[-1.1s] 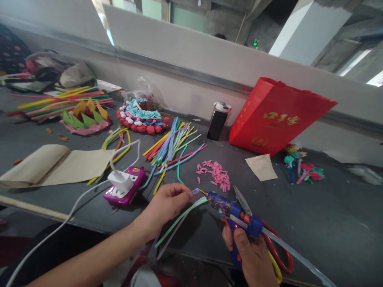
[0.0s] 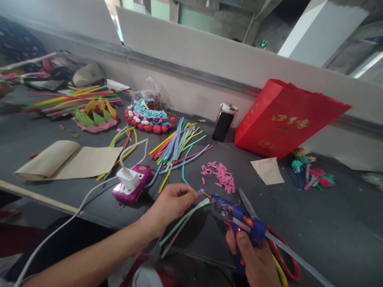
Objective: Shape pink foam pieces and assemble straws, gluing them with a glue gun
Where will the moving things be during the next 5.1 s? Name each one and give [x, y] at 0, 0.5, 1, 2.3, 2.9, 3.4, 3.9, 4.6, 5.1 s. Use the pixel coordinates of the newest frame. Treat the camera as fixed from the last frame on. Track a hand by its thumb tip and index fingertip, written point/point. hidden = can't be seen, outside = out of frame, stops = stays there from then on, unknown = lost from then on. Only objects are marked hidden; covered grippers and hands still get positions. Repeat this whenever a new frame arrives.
blue hot glue gun: [240, 219] [239, 219] [238, 216] [213, 209] [214, 206] [213, 206] [213, 208] stops
bunch of purple and green straws: [187, 214] [187, 214] [195, 215] [195, 214] [195, 202] stops
translucent glue stick: [298, 258] [296, 258] [295, 257] [268, 260] [248, 242] [235, 232] [234, 233] [234, 236] [236, 239]
left hand: [204, 193]/[198, 202] [203, 193]/[198, 203] [208, 201]/[202, 205] [211, 213]/[211, 211] [210, 209]/[209, 207] [210, 206]/[207, 208] stops
right hand: [237, 232]/[235, 252] [236, 232]/[235, 248] [228, 225]/[218, 219] [218, 243]/[214, 227] [239, 234]/[235, 222] [238, 239]/[230, 232] [238, 241]/[228, 236] [240, 244]/[226, 249] [238, 234]/[226, 256]

